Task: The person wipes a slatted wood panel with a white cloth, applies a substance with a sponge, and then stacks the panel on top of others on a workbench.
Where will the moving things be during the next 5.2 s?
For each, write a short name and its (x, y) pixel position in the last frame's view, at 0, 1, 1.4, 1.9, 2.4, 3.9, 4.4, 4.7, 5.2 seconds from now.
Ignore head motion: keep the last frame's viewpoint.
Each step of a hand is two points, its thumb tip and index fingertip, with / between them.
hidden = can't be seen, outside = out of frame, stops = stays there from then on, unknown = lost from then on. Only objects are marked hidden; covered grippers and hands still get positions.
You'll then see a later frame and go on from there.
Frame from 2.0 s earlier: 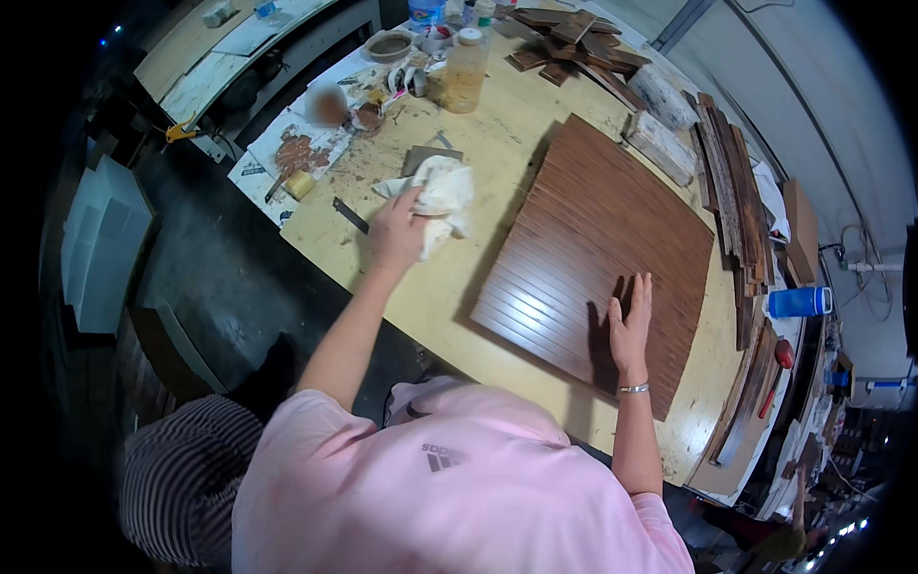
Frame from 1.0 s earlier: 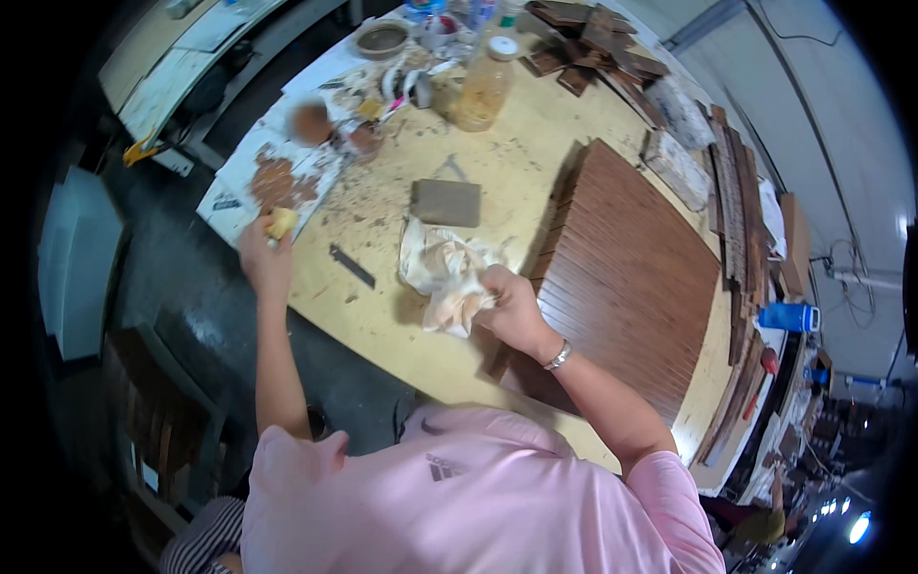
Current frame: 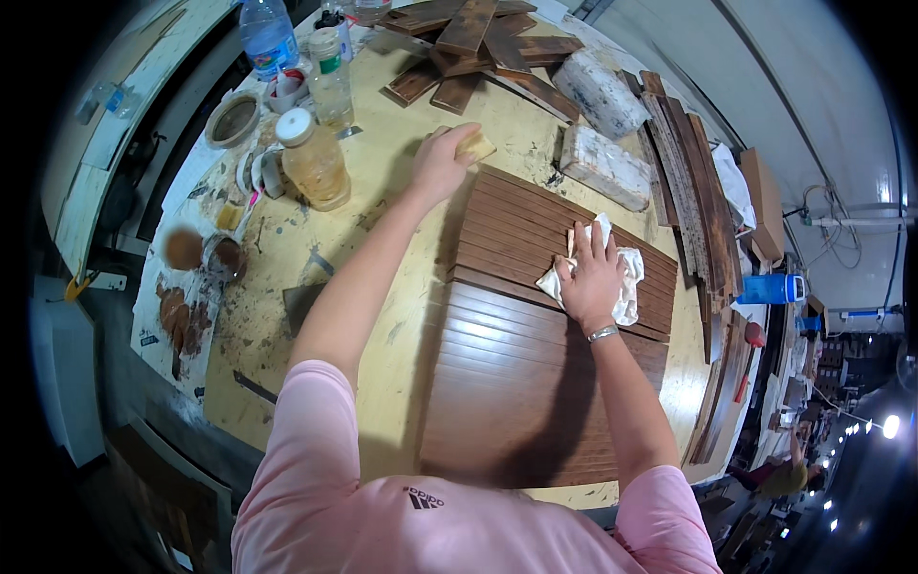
white cloth: (595, 273) (605, 279) (581, 428) (570, 446) (575, 450) (529, 439) (533, 442) (551, 442) (576, 452)
yellow sponge block: (472, 145) (421, 312) (444, 325) (416, 422) (458, 503) (676, 326) (675, 266) (672, 376) (475, 374)
left hand: (466, 161)/(473, 131) (419, 318)/(429, 285) (446, 334)/(450, 298) (414, 428)/(418, 399) (439, 502)/(444, 474) (657, 310)/(668, 306) (663, 254)/(665, 247) (656, 361)/(664, 352) (449, 362)/(439, 353)
right hand: (559, 259)/(581, 224) (588, 252)/(597, 235) (576, 419)/(572, 407) (555, 442)/(553, 432) (531, 463)/(541, 449) (512, 484)/(506, 472) (514, 484)/(510, 470) (529, 484)/(522, 477) (538, 476)/(539, 464)

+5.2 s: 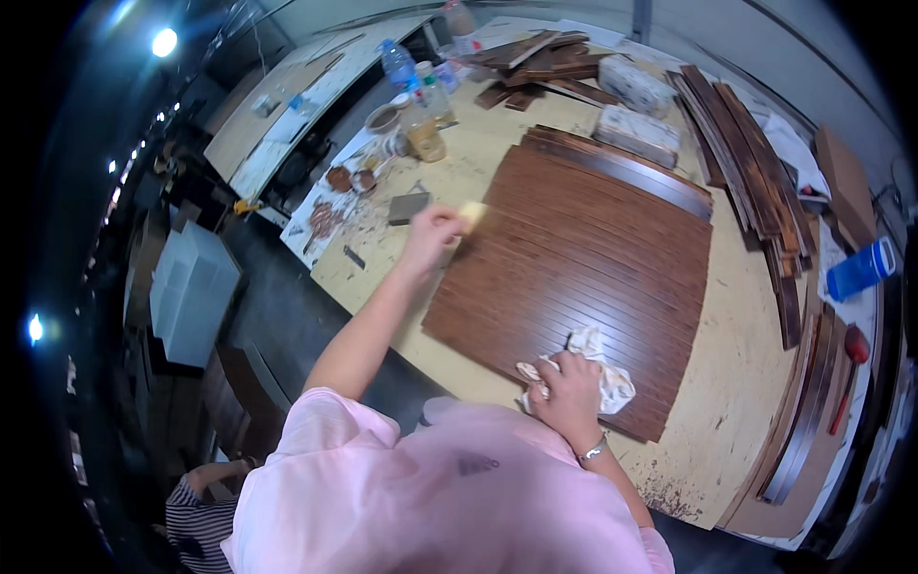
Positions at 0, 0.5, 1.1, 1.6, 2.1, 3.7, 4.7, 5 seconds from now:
white cloth: (585, 373) (600, 381) (605, 391) (587, 399) (688, 322) (576, 201) (540, 201) (540, 199)
yellow sponge block: (469, 217) (357, 222) stops
slatted brown wood panel: (577, 276) (577, 276) (592, 277) (586, 282) (592, 287) (592, 277) stops
left hand: (464, 224)/(462, 222) (355, 228)/(349, 225) (581, 146)/(569, 139) (607, 160)/(586, 158) (603, 176)/(590, 157) (596, 168)/(592, 144) (577, 188)/(581, 170) (577, 187)/(580, 170)
right hand: (536, 386)/(540, 370) (548, 384)/(550, 370) (540, 383)/(545, 367) (534, 385)/(542, 366) (712, 295)/(716, 284) (662, 189)/(677, 199) (723, 245)/(738, 214) (721, 239)/(732, 224)

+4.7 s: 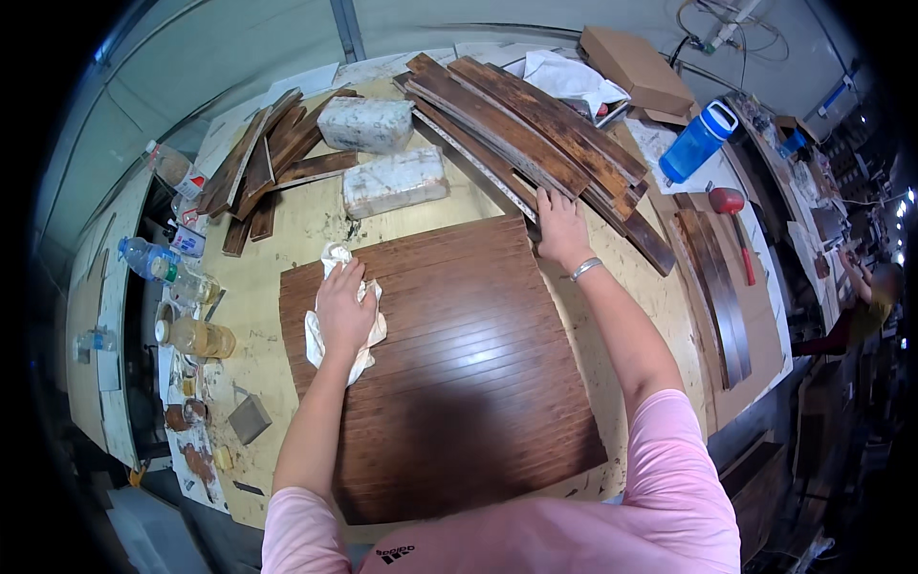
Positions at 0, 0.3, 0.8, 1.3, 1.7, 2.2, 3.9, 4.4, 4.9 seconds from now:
white cloth: (344, 316) (344, 314) (343, 312) (344, 312) (346, 307) (344, 310) (356, 334) stops
left hand: (368, 290)/(359, 267) (367, 290)/(359, 266) (369, 291)/(360, 267) (368, 291)/(359, 267) (367, 289)/(359, 266) (367, 290)/(359, 266) (382, 223)/(363, 227) (377, 235)/(358, 233) (380, 251)/(362, 246)
right hand: (546, 233)/(545, 192) (539, 222)/(543, 201) (563, 199)/(574, 188) (609, 147)/(607, 158) (611, 151)/(612, 162) (576, 155)/(600, 137) unknown

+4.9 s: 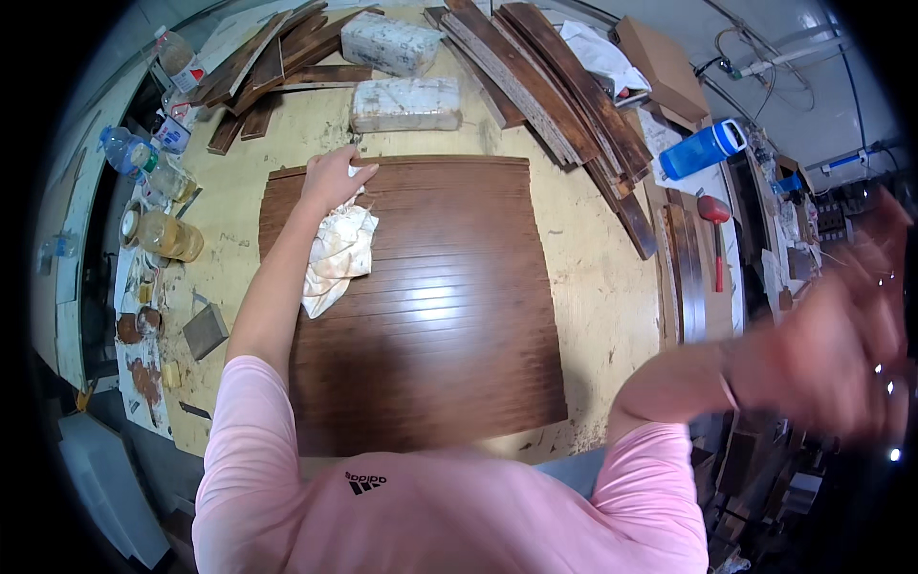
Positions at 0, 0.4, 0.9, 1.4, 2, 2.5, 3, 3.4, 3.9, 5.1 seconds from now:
white cloth: (340, 251) (331, 236) (354, 185) (261, 184) (270, 185) (429, 177) (287, 191) (239, 216) (467, 211) (295, 192)
slatted brown wood panel: (416, 294) (406, 293) (401, 291) (397, 298) (397, 298) (397, 298) (397, 298) (398, 297) (408, 300) (425, 298)
left hand: (374, 169)/(355, 162) (358, 233)/(351, 202) (408, 197)/(411, 172) (298, 158)/(288, 155) (295, 169)/(290, 162) (469, 208)/(481, 175) (357, 192)/(360, 178) (226, 185)/(234, 180) (510, 250)/(519, 219) (317, 176)/(302, 154)

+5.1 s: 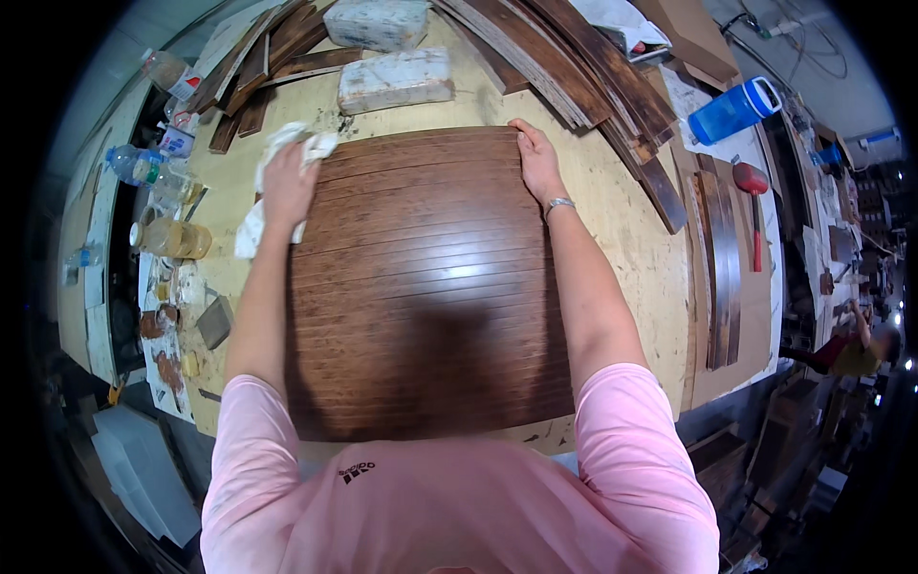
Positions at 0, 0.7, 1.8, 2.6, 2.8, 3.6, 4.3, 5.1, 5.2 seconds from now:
white cloth: (283, 184) (220, 230) stops
slatted brown wood panel: (427, 280) (419, 280) (426, 305) (421, 300) (428, 302) (415, 321) (420, 283) (415, 269) (415, 267)
left hand: (315, 163)/(299, 143) (349, 146)/(333, 143) (336, 145)/(320, 136) (308, 155)/(290, 151) (306, 182)/(286, 184) (339, 412)/(341, 412) (487, 406)/(514, 416) (369, 223)/(338, 182) (369, 218)/(339, 176)
right hand: (521, 134)/(513, 125) (540, 151)/(549, 131) (452, 408)/(469, 423) (460, 400)/(491, 404) (482, 388)/(513, 395) (482, 207)/(530, 204) (335, 180)/(354, 138) (406, 148)/(427, 102) (405, 142)/(427, 96)

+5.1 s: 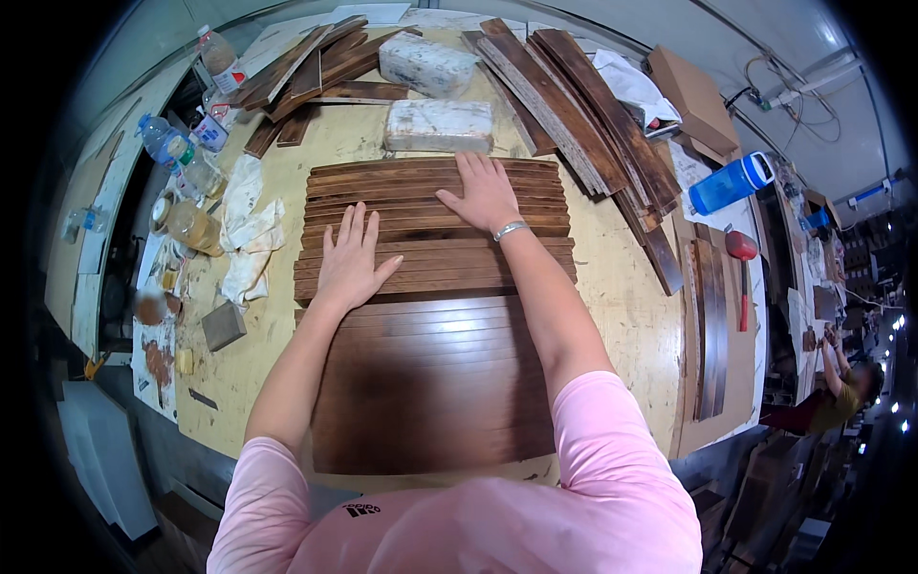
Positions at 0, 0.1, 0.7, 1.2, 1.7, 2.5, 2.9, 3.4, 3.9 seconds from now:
slatted brown wood panel: (433, 309) (434, 307) (444, 307) (438, 301) (438, 303) (442, 309) (442, 315) (440, 320) (445, 347)
left hand: (396, 258)/(371, 213) (396, 254)/(372, 208) (394, 243)/(373, 198) (271, 234)/(271, 226) (311, 196)/(303, 190) (307, 324)/(297, 300) (312, 329)/(301, 307) (328, 290)/(301, 255) (316, 444)/(293, 410)
right hand: (438, 192)/(462, 152) (438, 187)/(463, 147) (530, 189)/(548, 167) (572, 176)/(557, 177) (562, 161)/(551, 164) (571, 299)/(574, 284) (565, 303)/(572, 289) (561, 275)/(579, 259) (581, 417)/(591, 382)

